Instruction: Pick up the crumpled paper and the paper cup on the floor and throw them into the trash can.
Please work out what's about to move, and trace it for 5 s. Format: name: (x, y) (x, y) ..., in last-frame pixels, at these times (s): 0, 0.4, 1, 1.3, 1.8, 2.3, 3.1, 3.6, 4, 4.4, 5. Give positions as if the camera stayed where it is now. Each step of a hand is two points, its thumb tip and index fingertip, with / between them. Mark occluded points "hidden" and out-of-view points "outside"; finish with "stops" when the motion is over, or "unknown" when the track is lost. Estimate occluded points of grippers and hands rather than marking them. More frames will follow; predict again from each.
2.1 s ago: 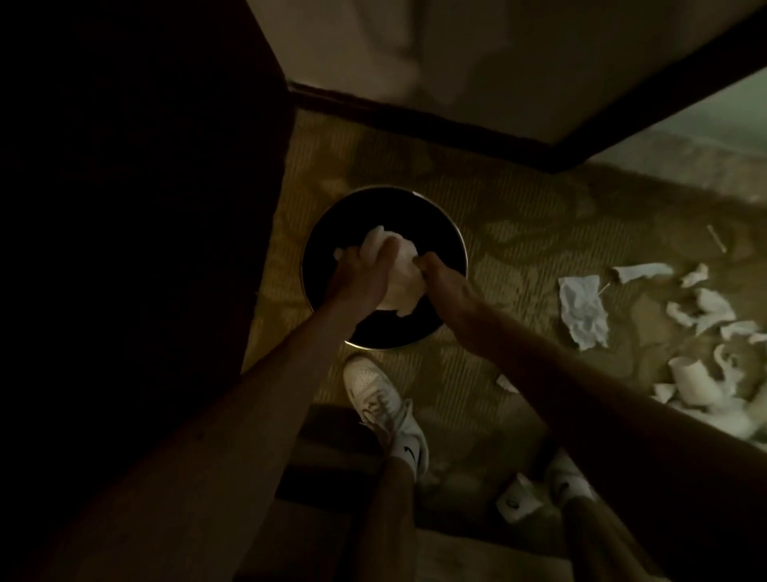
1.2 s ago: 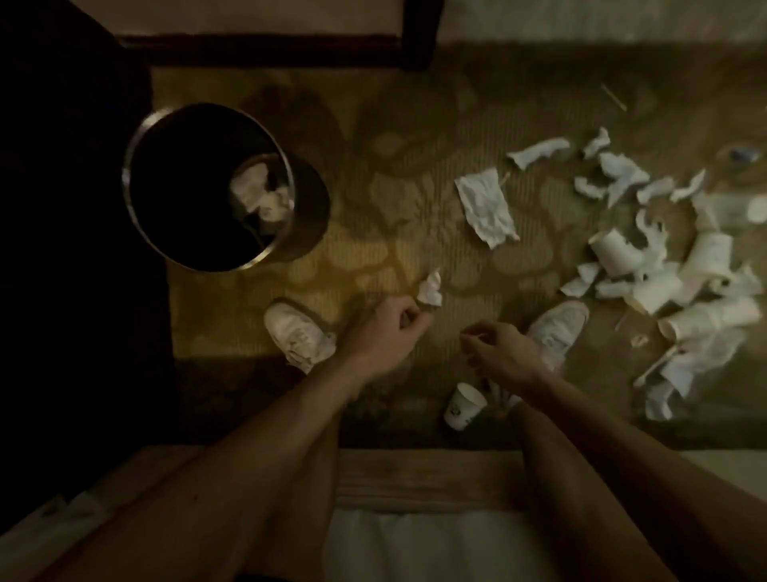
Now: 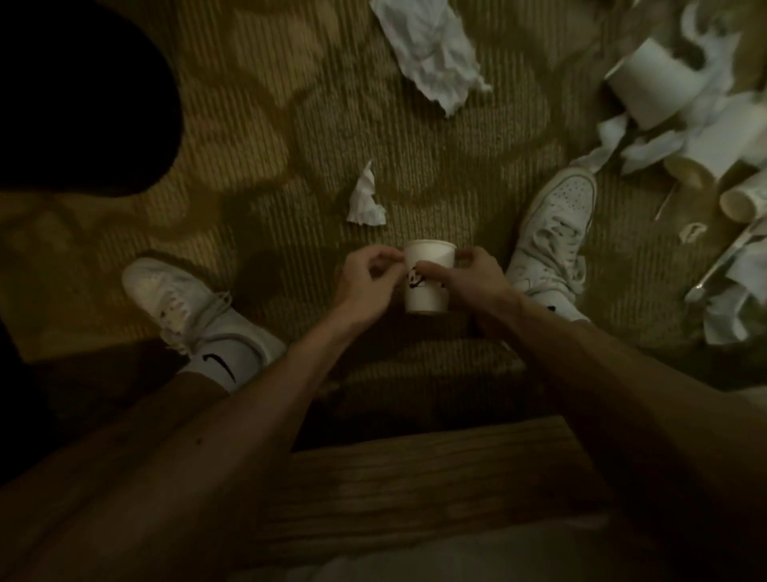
panda print paper cup: (428, 276) (452, 209) (527, 154) (603, 140) (586, 142) (613, 153) hidden hidden outside outside outside
small tissue scrap: (366, 199) (379, 182) hidden hidden hidden hidden hidden hidden hidden hidden hidden
wrinkled tissue sheet: (429, 50) (429, 50) (429, 50) (452, 71) (520, 107) (512, 123) hidden hidden hidden outside outside
left hand: (400, 263)/(403, 251) (381, 209)/(383, 192) (473, 69)/(436, 24) (472, 77)/(457, 88) (529, 113)/(520, 111) (519, 113)/(518, 103) unknown
right hand: (418, 261)/(455, 249) (439, 194)/(475, 178) (512, 138)/(544, 127) (583, 125)/(628, 121) (587, 108)/(588, 144) (610, 135)/(623, 154) unknown

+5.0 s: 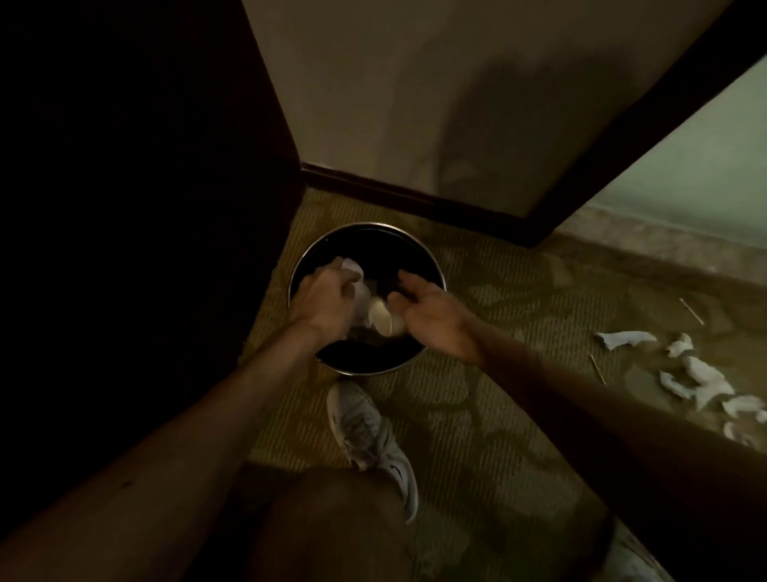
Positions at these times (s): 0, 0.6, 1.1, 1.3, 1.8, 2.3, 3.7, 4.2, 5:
cotton swab: (597, 370) (597, 370) hidden hidden hidden (616, 393) hidden hidden hidden
forked crumpled tissue: (707, 380) (707, 380) (707, 380) (707, 380) (707, 380) (707, 380) (707, 380) (704, 389) (648, 379)
paper cup with black spot: (710, 462) (710, 462) (710, 462) (710, 462) (710, 462) (707, 445) (757, 460) (749, 460) (720, 425)
long torn tissue: (746, 459) (746, 459) (746, 459) (746, 459) (746, 459) (746, 459) (746, 459) (756, 464) outside
left hand: (350, 281)/(357, 270) outside outside outside (636, 391)/(635, 386) (616, 391)/(600, 386) (725, 421)/(721, 386) (700, 398)/(695, 384) (701, 380)/(675, 381)
right hand: (386, 293)/(396, 271) outside outside outside (701, 457)/(725, 451) (692, 444)/(713, 432) (726, 446)/outside (738, 443)/(756, 451) (711, 409)/(716, 410)

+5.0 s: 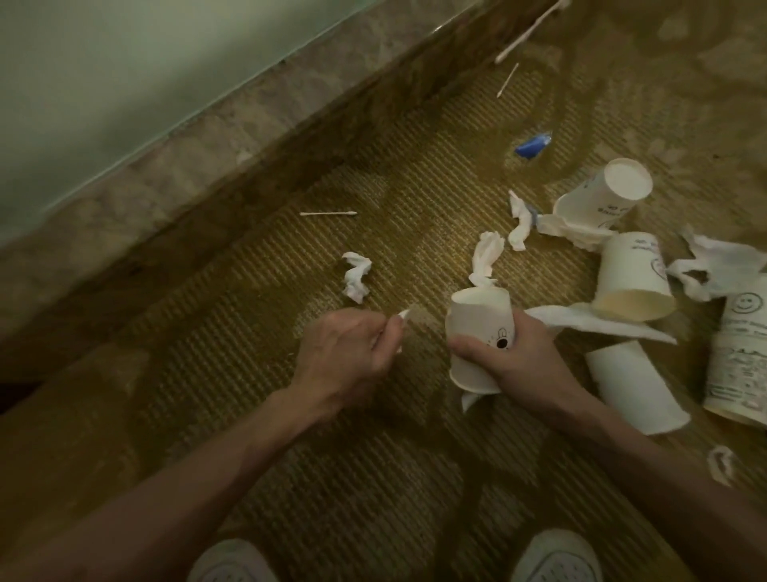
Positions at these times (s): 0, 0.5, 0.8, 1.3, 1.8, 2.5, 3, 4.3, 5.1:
forked crumpled tissue: (403, 317) (286, 357) (229, 369) (229, 369) (229, 369) (229, 369) (227, 384) (400, 233) hidden
paper cup with black spot: (481, 338) (92, 194) hidden hidden hidden hidden hidden hidden hidden
long torn tissue: (587, 320) outside outside hidden hidden hidden hidden hidden hidden
plain white paper cup: (638, 386) (638, 386) (638, 386) (638, 386) (638, 386) (638, 386) (638, 386) (638, 386) (672, 355)
left hand: (398, 309)/(378, 348) (7, 156)/(87, 202) unknown
right hand: (445, 339)/(462, 313) (6, 103)/(11, 199) unknown

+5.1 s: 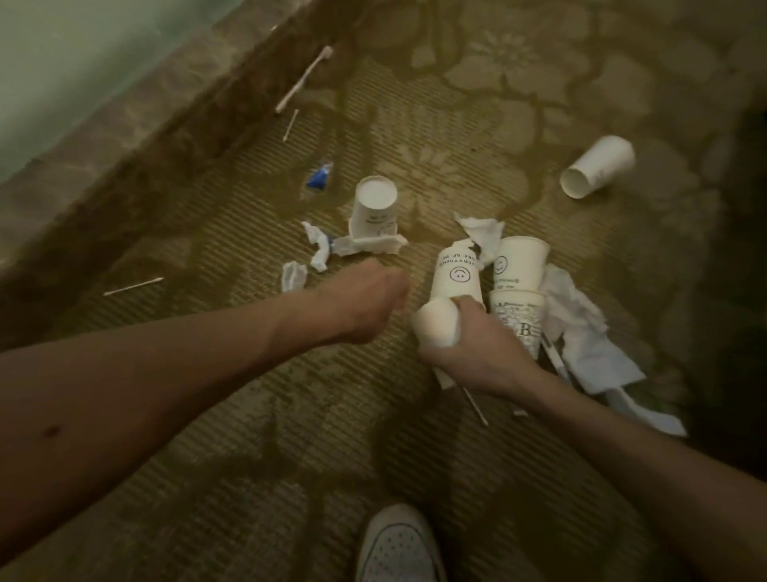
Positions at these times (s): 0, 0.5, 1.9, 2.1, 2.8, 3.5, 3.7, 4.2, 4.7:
plain white paper cup: (439, 326) (571, 283) hidden hidden hidden hidden hidden hidden hidden
smiley face paper cup: (457, 276) (445, 290) outside hidden hidden hidden hidden hidden hidden
cotton swab: (133, 287) (133, 287) (133, 287) (133, 287) (133, 287) (133, 287) (133, 287) (163, 285) (221, 262)
small rolled tissue: (294, 277) (294, 277) (294, 277) (294, 277) (294, 277) (294, 277) (294, 277) (288, 283) (335, 307)
left hand: (390, 299)/(402, 296) (490, 244)/(432, 267) unknown
right hand: (412, 348)/(445, 307) (542, 267)/(558, 274) unknown

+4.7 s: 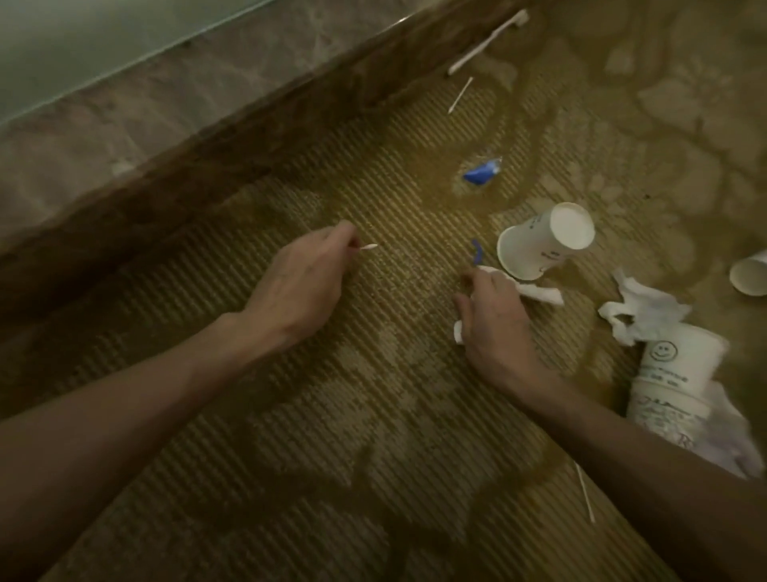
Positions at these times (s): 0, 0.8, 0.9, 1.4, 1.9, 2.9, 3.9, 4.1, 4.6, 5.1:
cotton swab: (367, 247) (483, 249) (482, 248) (485, 209) (487, 174) (604, 385) (625, 492) (624, 465) (618, 376) hidden
small rolled tissue: (459, 332) (528, 340) (528, 340) hidden hidden hidden hidden hidden hidden hidden
folded tissue strip: (525, 288) (536, 292) (536, 289) (531, 288) (533, 288) (588, 293) (656, 507) (629, 511) (690, 421) hidden
blue plastic wrapper: (482, 173) (482, 173) (482, 173) (488, 169) hidden hidden hidden hidden (571, 379) hidden
ragged triangular tissue: (641, 310) (641, 310) (641, 310) (641, 310) (641, 310) hidden hidden hidden (652, 526) hidden
cotton swab: (585, 493) (585, 493) (585, 493) (585, 493) (585, 493) (585, 493) (585, 493) (588, 515) (624, 389) hidden
tiny crumpled paper scrap: hidden (635, 507) (635, 507) (635, 507) (635, 507) (635, 507) (641, 506) (642, 497) (645, 467) hidden
left hand: (354, 250)/(357, 250) (506, 263)/(486, 240) (503, 259)/(483, 238) (497, 163)/(473, 171) (498, 171)/(473, 189) (614, 397)/(592, 396) (611, 503)/(617, 472) (613, 511)/(598, 471) (627, 389)/(591, 411) unknown
right hand: (457, 296)/(463, 280) (528, 291)/(531, 315) (525, 286)/(529, 314) (519, 284)/(529, 310) (522, 283)/(527, 305) (593, 313)/(610, 284) (649, 525)/(645, 508) (626, 534)/(624, 494) (634, 446)/(636, 461) unknown

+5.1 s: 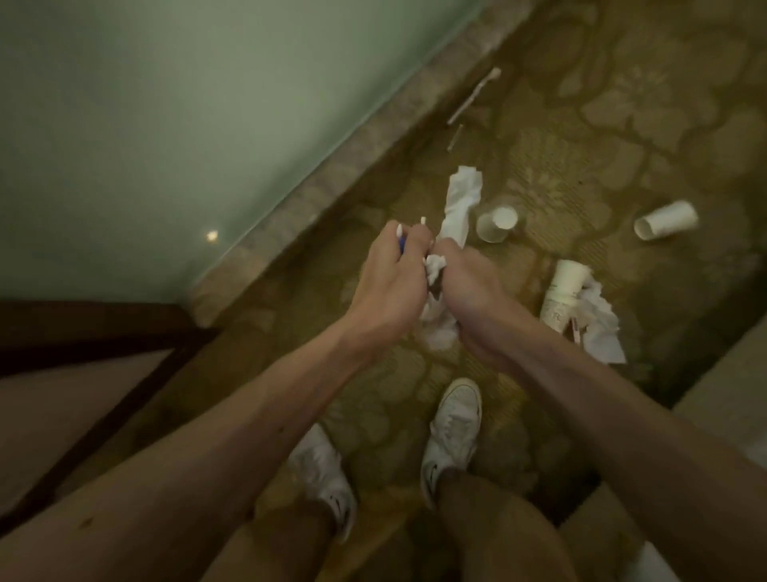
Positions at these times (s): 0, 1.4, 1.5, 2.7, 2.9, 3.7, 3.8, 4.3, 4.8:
folded tissue strip: (459, 210) outside outside hidden hidden hidden hidden hidden hidden
smiley face paper cup: (570, 277) (570, 277) (570, 277) (570, 277) (570, 277) (575, 278) (572, 280) (602, 265) (612, 316)
doodle print paper cup: (557, 312) (557, 312) (557, 312) (557, 312) (557, 312) (552, 310) (547, 310) (590, 335) (615, 364)
left hand: (419, 222)/(430, 251) outside outside (581, 414)/(586, 431) (584, 356)/(577, 360) (598, 287)/(556, 264) (591, 294)/(555, 273) (617, 276)/(587, 263) (623, 330)/(605, 314)
right hand: (432, 243)/(410, 265) outside outside (645, 446)/(623, 484) (650, 396)/(631, 411) (549, 294)/(558, 306) (540, 295)/(556, 306) (581, 328)/(594, 338) (615, 352)/(604, 355)

